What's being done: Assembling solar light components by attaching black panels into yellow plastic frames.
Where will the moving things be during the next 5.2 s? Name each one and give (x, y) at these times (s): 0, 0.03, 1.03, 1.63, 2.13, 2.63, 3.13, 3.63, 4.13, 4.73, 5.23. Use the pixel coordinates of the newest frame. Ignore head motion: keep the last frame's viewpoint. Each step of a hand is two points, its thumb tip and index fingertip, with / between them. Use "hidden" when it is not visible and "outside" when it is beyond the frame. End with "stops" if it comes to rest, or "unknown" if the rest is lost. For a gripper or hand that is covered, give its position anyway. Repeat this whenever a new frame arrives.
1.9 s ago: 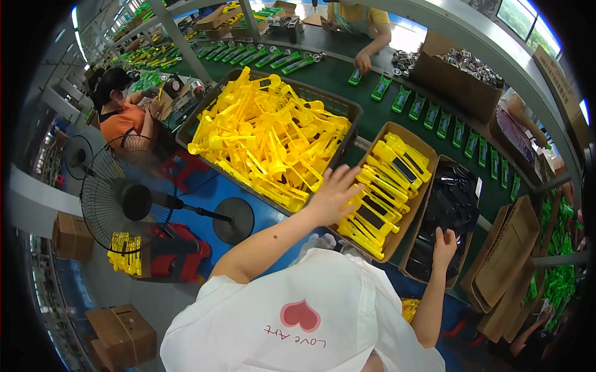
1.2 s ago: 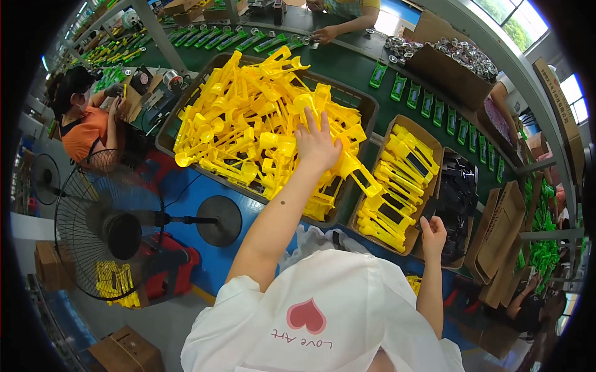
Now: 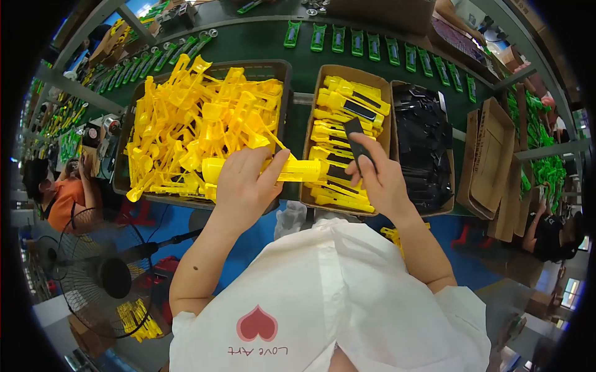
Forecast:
yellow plastic frame: (270, 170) (273, 171) (335, 168) (267, 128) (335, 137) (324, 135) (328, 138) (338, 148) (311, 137) (326, 181) (337, 190)
black rectangular panel: (358, 141) (356, 137) (370, 143) (354, 160) (348, 145) (343, 163) (344, 166) (341, 170) (344, 182) (336, 180) (341, 189)
left hand: (272, 178)/(284, 152) (276, 179)/(289, 152) (298, 179)/(312, 155) (259, 153)/(269, 151) (316, 168)/(331, 158) (310, 163)/(323, 159) (309, 166)/(320, 162) (314, 172)/(324, 168) (287, 159)/(290, 148) (307, 179)/(310, 176) (320, 190)/(319, 183)
right hand: (362, 162)/(353, 143) (355, 163)/(347, 147) (371, 149)/(362, 152) (364, 168)/(360, 168) (339, 161)/(333, 152) (356, 158)/(347, 153) (360, 164)/(352, 154) (357, 165)/(351, 167) (363, 176)/(371, 192) (352, 180)/(361, 193) (353, 188)/(361, 187)

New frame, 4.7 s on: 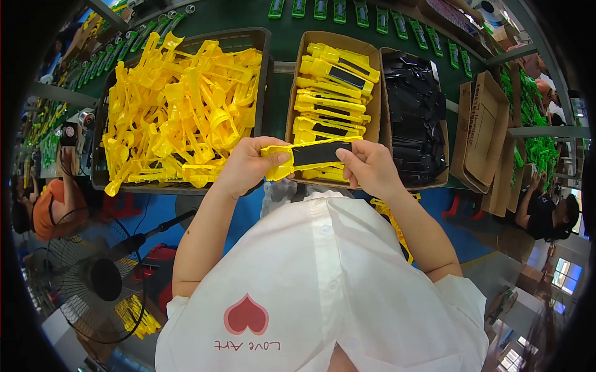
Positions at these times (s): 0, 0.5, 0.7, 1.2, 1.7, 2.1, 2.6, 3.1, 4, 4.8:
yellow plastic frame: (310, 155) (322, 164) (329, 162) (333, 143) stops
black rectangular panel: (320, 153) (326, 162) (331, 164) (338, 142) stops
yellow plastic frame: hidden hidden hidden hidden hidden hidden (203, 93) (182, 109) (375, 155) (345, 135)
black rectangular panel: hidden hidden hidden hidden hidden (408, 121) (432, 132) (371, 140) (347, 146) (336, 148)
left hand: (288, 155)/(292, 151) (303, 166)/(302, 158) (314, 170)/(303, 161) (344, 146)/(332, 131) (332, 154)/(326, 123) (335, 159)/(324, 136) (235, 120)/(225, 102) (181, 137)/(179, 127) (351, 172)/(357, 162) (324, 165)/(329, 151)
right hand: (338, 153)/(349, 166) (340, 161)/(349, 159) (345, 160)/(356, 158) (352, 165)/(365, 138) (403, 156)/(406, 151) (418, 131)/(420, 128) (440, 135)/(436, 139) (384, 147)/(384, 150) (363, 160)/(362, 154) (355, 163)/(359, 162)

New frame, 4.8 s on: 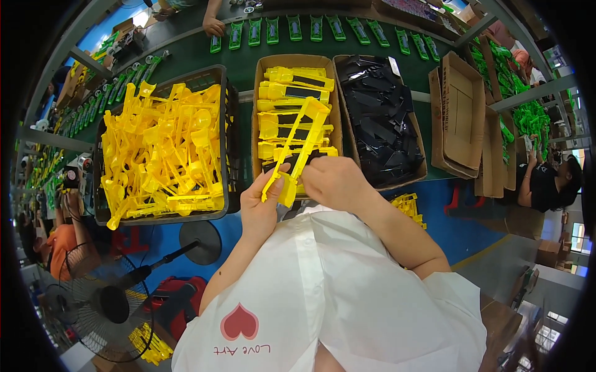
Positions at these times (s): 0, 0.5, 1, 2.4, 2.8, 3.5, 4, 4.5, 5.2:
yellow plastic frame: (298, 149) (267, 144) (287, 180) (302, 174) (302, 174) (302, 174) hidden hidden hidden
black rectangular panel: (293, 163) (305, 162) (300, 176) (304, 172) (304, 172) (304, 172) hidden hidden hidden
yellow plastic frame: hidden hidden hidden hidden hidden (185, 117) (287, 122) (285, 124) (256, 128)
black rectangular panel: hidden hidden hidden (377, 136) (363, 136) (327, 139) (308, 142) (298, 147) (304, 151)
left hand: (278, 180)/(284, 167) (249, 174)/(259, 161) (265, 181)/(269, 178) (304, 172)/(295, 144) (284, 158)/(276, 144) (192, 141)/(195, 134) (277, 151)/(288, 145) (272, 155)/(282, 148) (248, 166)/(248, 151)
right hand: (310, 173)/(314, 172) (322, 161)/(321, 162) (313, 174)/(323, 178) (373, 141)/(385, 136) (398, 121)/(406, 123) (335, 152)/(333, 150) (311, 144)/(314, 132) (319, 144)/(318, 145) (323, 154)/(324, 163)

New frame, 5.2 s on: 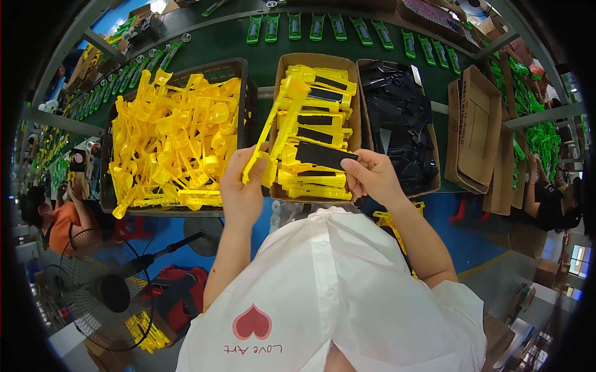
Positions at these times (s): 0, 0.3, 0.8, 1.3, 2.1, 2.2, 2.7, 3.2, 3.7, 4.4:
yellow plastic frame: (278, 128) (304, 179) (311, 180) (322, 185) (312, 191) stops
black rectangular panel: (326, 156) (315, 176) (320, 176) (325, 185) (315, 191) stops
yellow plastic frame: hidden hidden hidden hidden hidden hidden (152, 124) (140, 122) (315, 131) (311, 176)
black rectangular panel: hidden hidden hidden hidden hidden hidden (399, 161) (384, 144) (329, 151) (321, 174)
left hand: (267, 166)/(267, 150) (283, 177)/(288, 172) (292, 180)/(295, 175) (315, 189)/(298, 190) (308, 187)/(301, 149) (307, 189)/(299, 153) (170, 132)/(155, 131) (130, 137)/(125, 136) (293, 156)/(306, 151) (293, 176)/(294, 172)
right hand: (344, 160)/(344, 169) (333, 176)/(343, 185) (336, 172)/(352, 171) (334, 182)/(343, 173) (397, 161)/(411, 158) (405, 157)/(413, 155) (402, 167)/(406, 160) (388, 152)/(388, 146) (340, 160)/(343, 162) (333, 173)/(343, 186)

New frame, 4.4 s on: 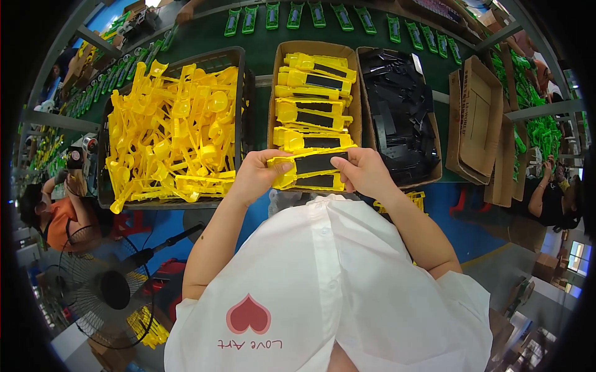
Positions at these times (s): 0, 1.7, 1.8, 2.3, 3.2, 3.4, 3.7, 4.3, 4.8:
yellow plastic frame: (310, 166) (328, 123) stops
black rectangular panel: (320, 163) (333, 124) stops
yellow plastic frame: hidden hidden (173, 108) (207, 96) (348, 158) (294, 123) (309, 149) (317, 165) (314, 156)
black rectangular panel: hidden (417, 126) (414, 127) (371, 139) (329, 143) (335, 147) (329, 161) (327, 161) (321, 150)
left hand: (292, 166)/(293, 161) (246, 104)/(239, 92) (189, 110)/(179, 105) (189, 112)/(185, 110) (305, 177)/(308, 168) (267, 162)/(268, 150) (277, 159)/(284, 154) (299, 167)/(304, 164) (292, 164)/(295, 157)
right hand: (333, 162)/(344, 175) (414, 136)/(416, 135) (412, 136)/(413, 135) (377, 149)/(380, 149) (347, 156)/(346, 150) (349, 153)/(346, 152) (346, 160)/(349, 168) (335, 158)/(348, 161) (334, 161)/(343, 145)

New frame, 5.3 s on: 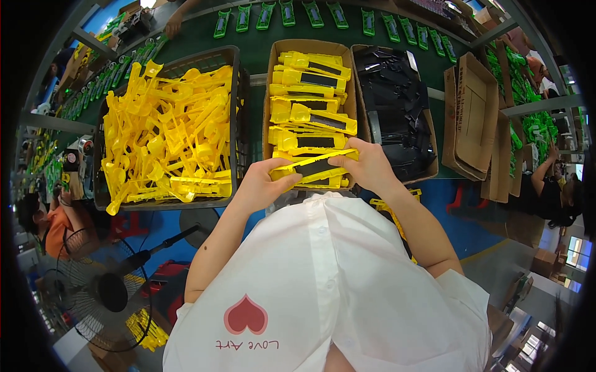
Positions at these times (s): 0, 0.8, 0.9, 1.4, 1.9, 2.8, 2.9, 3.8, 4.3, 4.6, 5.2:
yellow plastic frame: (313, 168) (317, 151) (319, 150) (320, 148) (322, 148) (311, 141) (311, 141) (311, 141) (311, 141) (311, 141) hidden
black rectangular panel: (318, 166) hidden hidden hidden (325, 146) (312, 140) (312, 140) (312, 140) (312, 140) (312, 140) hidden
yellow plastic frame: hidden hidden hidden hidden hidden hidden hidden (181, 113) (219, 129) (265, 131) (294, 150)
black rectangular panel: hidden hidden hidden hidden hidden hidden hidden (386, 145) (361, 163) (323, 180) (338, 172)
left hand: (296, 172)/(295, 168) (299, 145)/(296, 138) (301, 146)/(299, 139) (305, 149)/(303, 143) (306, 154)/(303, 147) (312, 157)/(312, 130) (318, 152)/(316, 128) (189, 112)/(181, 115) (183, 119)/(196, 105) (224, 127)/(239, 111) (239, 138)/(280, 162)
right hand: (330, 162)/(343, 155) (352, 166)/(354, 162) (349, 163)/(349, 158) (351, 153)/(344, 153) (356, 158)/(347, 161) (370, 135)/(378, 131) (373, 131)/(379, 129) (384, 145)/(385, 147) (359, 168)/(354, 161) (318, 191)/(304, 171) (338, 187)/(341, 176)

